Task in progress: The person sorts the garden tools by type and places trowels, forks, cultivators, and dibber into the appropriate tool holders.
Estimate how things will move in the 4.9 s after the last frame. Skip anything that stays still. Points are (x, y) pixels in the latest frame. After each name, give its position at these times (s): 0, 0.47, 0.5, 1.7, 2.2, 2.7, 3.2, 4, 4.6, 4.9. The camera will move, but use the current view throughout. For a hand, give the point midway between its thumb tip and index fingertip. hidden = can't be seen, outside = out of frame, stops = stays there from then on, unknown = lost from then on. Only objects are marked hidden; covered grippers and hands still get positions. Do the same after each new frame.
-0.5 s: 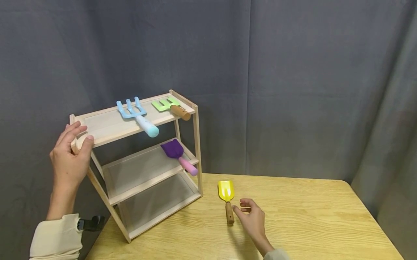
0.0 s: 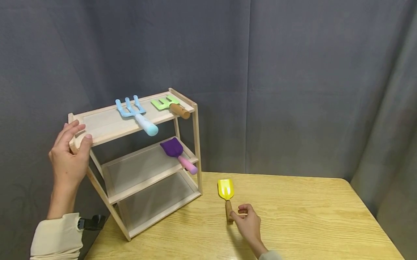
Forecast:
yellow trowel with wooden handle: (227, 198) (227, 198) (227, 198) (227, 198) (227, 198) (231, 198) (233, 198) (231, 202) (222, 205) (217, 207)
right hand: (234, 205) (231, 209) (231, 209) (231, 211) (233, 210) (237, 209) (242, 211) (244, 216) (240, 220) (235, 222)

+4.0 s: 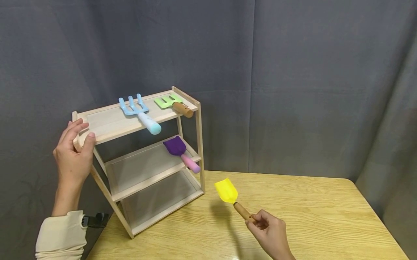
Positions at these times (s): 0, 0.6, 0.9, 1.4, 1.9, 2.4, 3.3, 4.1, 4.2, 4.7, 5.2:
yellow trowel with wooden handle: (233, 201) (225, 204) (220, 206) (207, 210) (190, 209) (174, 199) (160, 180) (153, 169) (153, 168) (152, 169) hidden
right hand: (247, 216) (242, 219) (238, 221) (227, 224) (211, 222) (195, 215) (176, 197) (168, 185) (167, 184) (165, 183) unknown

